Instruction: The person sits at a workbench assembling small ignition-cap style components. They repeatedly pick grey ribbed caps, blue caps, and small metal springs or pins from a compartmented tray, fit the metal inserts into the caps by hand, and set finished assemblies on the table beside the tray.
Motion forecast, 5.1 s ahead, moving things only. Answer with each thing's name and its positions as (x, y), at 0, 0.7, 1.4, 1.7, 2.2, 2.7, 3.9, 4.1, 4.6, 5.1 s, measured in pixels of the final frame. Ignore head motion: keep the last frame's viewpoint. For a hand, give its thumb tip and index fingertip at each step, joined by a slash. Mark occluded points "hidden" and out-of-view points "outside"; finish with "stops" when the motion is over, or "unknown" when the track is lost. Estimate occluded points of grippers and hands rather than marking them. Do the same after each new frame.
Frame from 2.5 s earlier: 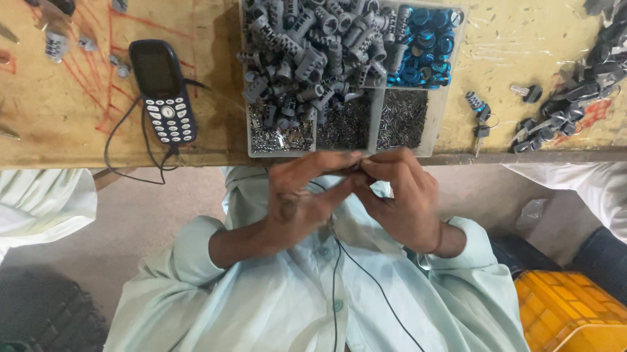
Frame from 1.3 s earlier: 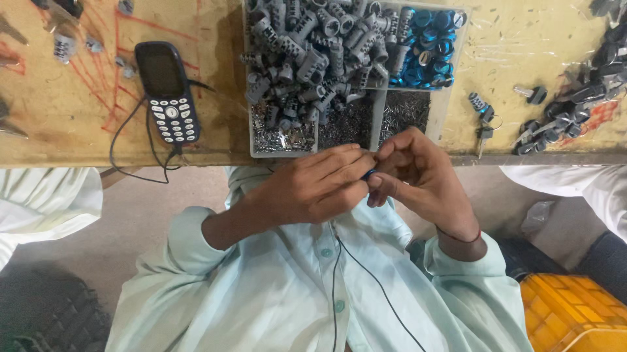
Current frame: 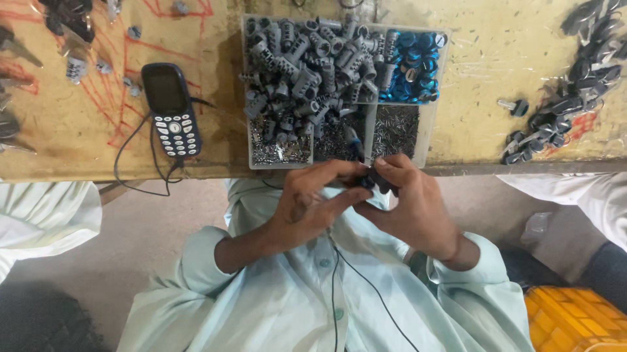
small metal shutter insert: hidden hidden (318, 172) (359, 180) (355, 168) (330, 166) (360, 158) (359, 159) (363, 169) (357, 165)
left hand: (361, 196)/(362, 176) (284, 168)/(286, 152) (314, 177)/(316, 167) (344, 185)/(346, 173) (339, 172)/(344, 161) (324, 168)/(325, 159) (350, 162)/(351, 151) (349, 163)/(351, 151) (351, 172)/(357, 162) (349, 166)/(349, 152)
right hand: (351, 208)/(362, 158) (357, 152)/(359, 144) (363, 155)/(364, 152) (368, 177)/(363, 178) (366, 166)/(365, 159) (356, 152)/(359, 142) (371, 154)/(370, 151) (366, 157)/(361, 156) (367, 170)/(360, 170) (365, 164)/(370, 155)

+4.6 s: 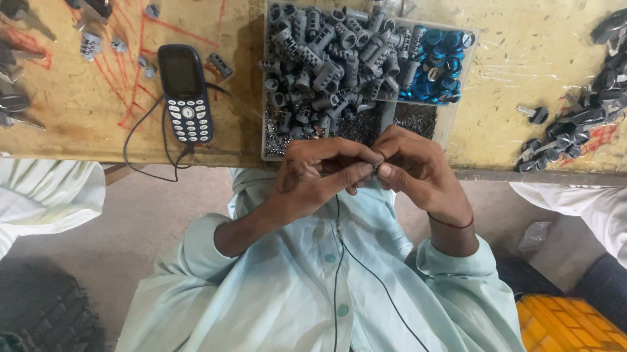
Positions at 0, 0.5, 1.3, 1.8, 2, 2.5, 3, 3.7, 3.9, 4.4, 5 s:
grey slotted lock barrel: (219, 66) (219, 66) (317, 82) (403, 97) (404, 98) (408, 101) stops
small metal shutter insert: (377, 167) (372, 163) hidden hidden hidden (373, 174) (374, 170) (381, 183) stops
left hand: (365, 169)/(372, 160) (364, 164)/(366, 150) (361, 182)/(365, 162) (356, 192)/(360, 180) (368, 204)/(372, 194) (367, 178)/(368, 172) (367, 173)/(371, 165) (374, 189)/(375, 177) (373, 184)/(376, 173) stops
right hand: (380, 169)/(373, 168) (379, 162)/(384, 154) (227, 52)/(227, 38) (408, 97)/(410, 71) (418, 104)/(438, 88) (410, 157)/(416, 150) (406, 157)/(406, 154) (386, 190)/(392, 186) (384, 185)/(388, 182) (382, 186)/(388, 182) (385, 182)/(394, 175)

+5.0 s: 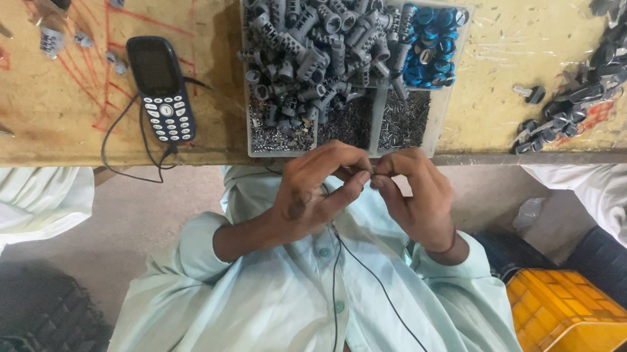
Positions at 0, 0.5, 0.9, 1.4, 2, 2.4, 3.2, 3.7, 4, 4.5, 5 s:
grey slotted lock barrel: (400, 88) (400, 88) (382, 177) (369, 175) (369, 175) (360, 167) (372, 161) (362, 171) (358, 186) (366, 173) (362, 186)
black-headed key: (531, 94) (531, 94) (531, 94) (531, 94) (531, 94) (531, 94) (531, 94) (531, 94) (531, 94) (542, 124) (379, 187)
blue metal cap: hidden hidden hidden hidden hidden hidden (389, 161) (369, 172) (372, 174) (375, 176) (371, 185)
small metal shutter insert: (371, 174) (360, 185) (372, 181) hidden hidden hidden hidden hidden hidden hidden hidden
left hand: (363, 178)/(365, 166) (354, 189)/(359, 186) (368, 187)/(364, 185) (360, 185)/(355, 181) (362, 181)/(351, 178) (361, 182)/(358, 163) (359, 176)/(367, 169) (353, 187)/(357, 180) (365, 198)/(377, 173) (371, 180)/(382, 161) (368, 188)/(378, 168)
right hand: (379, 173)/(388, 166) (395, 130)/(404, 111) (378, 177)/(382, 163) (377, 170)/(379, 160) (386, 176)/(381, 168) (397, 129)/(399, 115) (398, 170)/(395, 154) (379, 175)/(385, 143) (368, 192)/(365, 145) (574, 109)/(556, 111) (382, 188)/(382, 141)

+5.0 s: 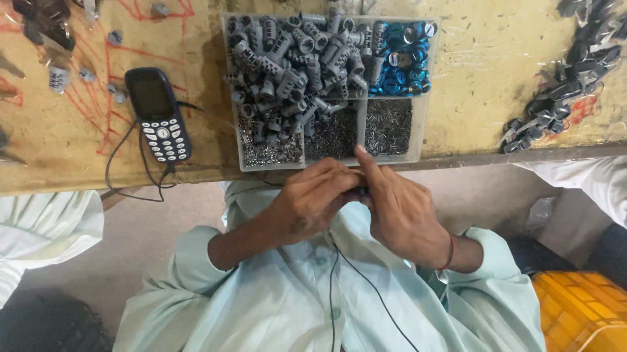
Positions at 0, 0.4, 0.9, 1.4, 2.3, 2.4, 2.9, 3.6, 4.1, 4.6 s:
grey slotted lock barrel: (353, 193) (460, 92) stops
black-headed key: (366, 193) (469, 102) stops
blue metal cap: (361, 192) (466, 98) stops
small metal shutter insert: hidden hidden hidden (318, 166) (353, 171) stops
left hand: (358, 194)/(363, 174) (288, 172)/(284, 155) (289, 172)/(287, 162) (312, 167)/(313, 156) (344, 175)/(349, 164) (344, 178)/(348, 168) (334, 179)/(341, 162) (340, 179)/(343, 172) (347, 181)/(347, 174) (340, 175)/(347, 167)
right hand: (372, 194)/(365, 149) (460, 119)/(472, 91) (346, 150)/(349, 138) (357, 146)/(358, 137) (358, 170)/(355, 167) (361, 173)/(358, 166) (363, 171)/(361, 162) (396, 141)/(404, 137) (387, 143)/(394, 134) (356, 176)/(363, 171)

